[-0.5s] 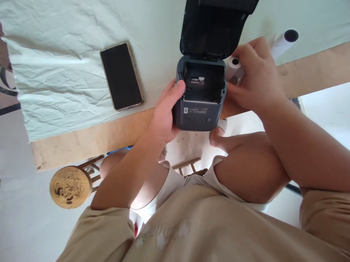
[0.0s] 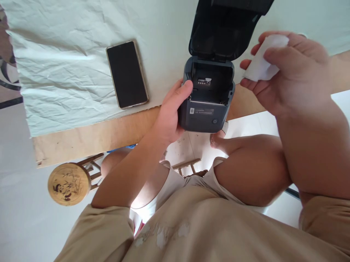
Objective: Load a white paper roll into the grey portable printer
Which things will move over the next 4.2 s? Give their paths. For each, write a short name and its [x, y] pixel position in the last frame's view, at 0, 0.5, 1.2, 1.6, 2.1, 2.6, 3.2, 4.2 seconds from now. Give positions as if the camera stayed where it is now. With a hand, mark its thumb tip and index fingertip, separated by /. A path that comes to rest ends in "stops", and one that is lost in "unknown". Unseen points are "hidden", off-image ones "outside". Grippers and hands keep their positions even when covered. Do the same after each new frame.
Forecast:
white paper roll with narrow core: [265, 58] [225, 82] [214, 95] hidden hidden hidden hidden [217, 95]
left hand: [189, 76]/[202, 85] [202, 81]/[207, 82] [210, 102]/[201, 76] [208, 104]/[199, 75] [209, 93]/[203, 82] [202, 96]/[202, 85] [182, 76]/[200, 83] [208, 88]/[210, 84]
right hand: [256, 59]/[258, 41] [213, 90]/[229, 88] [268, 50]/[274, 15] [242, 69]/[234, 46] [214, 103]/[217, 65] [211, 104]/[214, 64] [213, 110]/[214, 62] [212, 101]/[214, 90]

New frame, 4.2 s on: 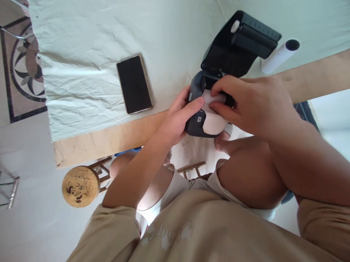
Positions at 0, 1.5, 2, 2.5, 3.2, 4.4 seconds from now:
white paper roll with narrow core: [214, 99] [241, 69] stops
white paper roll with wide black core: [279, 57] [279, 57] [286, 44] [243, 74] [205, 97] hidden
left hand: [205, 94]/[207, 89] [198, 87]/[204, 88] [197, 88]/[202, 89] [196, 87]/[200, 89] [203, 100]/[196, 89] [201, 94]/[198, 92]
right hand: [210, 105]/[212, 95] [281, 56]/[297, 12] [272, 59]/[296, 16] [223, 97]/[227, 45] [210, 112]/[216, 109] [205, 105]/[208, 68]

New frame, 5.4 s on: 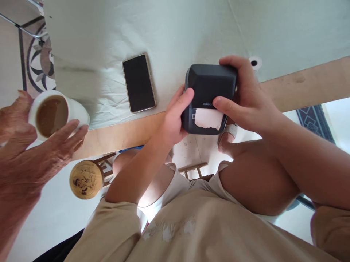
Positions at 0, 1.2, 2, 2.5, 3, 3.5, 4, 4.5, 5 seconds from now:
white paper roll with narrow core: [254, 65] [254, 65] [254, 65] [254, 65] [254, 65] [248, 69] [291, 38] [219, 90] [214, 97]
white paper roll with wide black core: hidden [211, 91] [283, 54] [294, 48] [295, 49] stops
left hand: [190, 81]/[203, 86] [192, 86]/[203, 88] [187, 82]/[204, 87] [191, 82]/[205, 89] [187, 81]/[206, 87] [194, 82]/[206, 88] [190, 82]/[206, 87] [200, 81]/[206, 87] [212, 104]/[202, 87]
right hand: [211, 103]/[216, 67] [255, 60]/[265, 68] [276, 57]/[272, 46] [269, 65]/[294, 43] [238, 78]/[243, 55] [244, 80]/[239, 59] [263, 71]/[288, 14] [234, 91]/[224, 92] [238, 93]/[239, 90]

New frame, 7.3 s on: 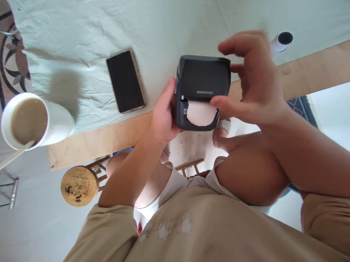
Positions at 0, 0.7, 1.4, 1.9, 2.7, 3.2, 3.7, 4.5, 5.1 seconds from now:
white paper roll with narrow core: hidden [207, 94] [252, 49] [233, 69] stops
white paper roll with wide black core: [280, 44] [280, 44] [280, 44] [280, 44] [235, 68] [208, 84] [206, 92] hidden hidden
left hand: [175, 72]/[196, 82] [194, 80]/[201, 82] [185, 80]/[197, 86] [187, 85]/[194, 86] [188, 85]/[195, 89] [189, 83]/[193, 87] [201, 104]/[192, 82] [195, 93]/[195, 85] [173, 81]/[188, 89]
right hand: [209, 104]/[214, 55] [207, 99]/[208, 90] [235, 68]/[248, 48] [270, 56]/[283, 14] unknown

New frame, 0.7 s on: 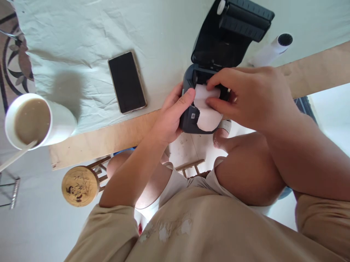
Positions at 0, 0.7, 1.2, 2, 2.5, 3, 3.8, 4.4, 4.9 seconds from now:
white paper roll with narrow core: [207, 95] [252, 50] [233, 70] stops
white paper roll with wide black core: [272, 50] [272, 50] [272, 50] [233, 72] [207, 86] [206, 93] hidden hidden [203, 93]
left hand: [194, 81]/[201, 83] [186, 81]/[197, 87] [188, 86]/[195, 87] [189, 86]/[195, 90] [190, 84]/[194, 88] [201, 105]/[192, 83] [195, 93]/[196, 86] [174, 82]/[189, 90] [191, 83]/[198, 92]
right hand: [208, 100]/[208, 91] [235, 69]/[248, 49] [270, 57]/[282, 16] unknown

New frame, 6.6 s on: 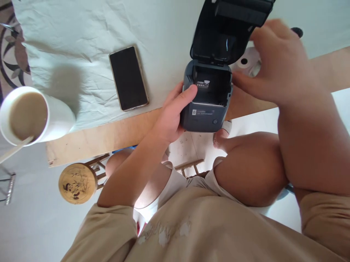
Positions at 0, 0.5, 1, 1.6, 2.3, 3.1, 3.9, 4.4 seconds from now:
white paper roll with narrow core: [243, 66] [254, 58] hidden [218, 87] [212, 92] hidden [211, 92] [218, 93]
left hand: [197, 82]/[203, 88] [201, 81]/[203, 87] [202, 78]/[204, 85] [203, 82]/[204, 85] [209, 107]/[198, 82] [207, 96]/[201, 82] [189, 71]/[205, 83] [206, 79]/[210, 86]
right hand: [235, 78]/[234, 45] [248, 71]/[259, 39] [251, 72]/[260, 13] [227, 90]/[221, 95] [265, 70]/outside [210, 101]/[215, 63] [234, 88]/[248, 47] [219, 96]/[218, 92]

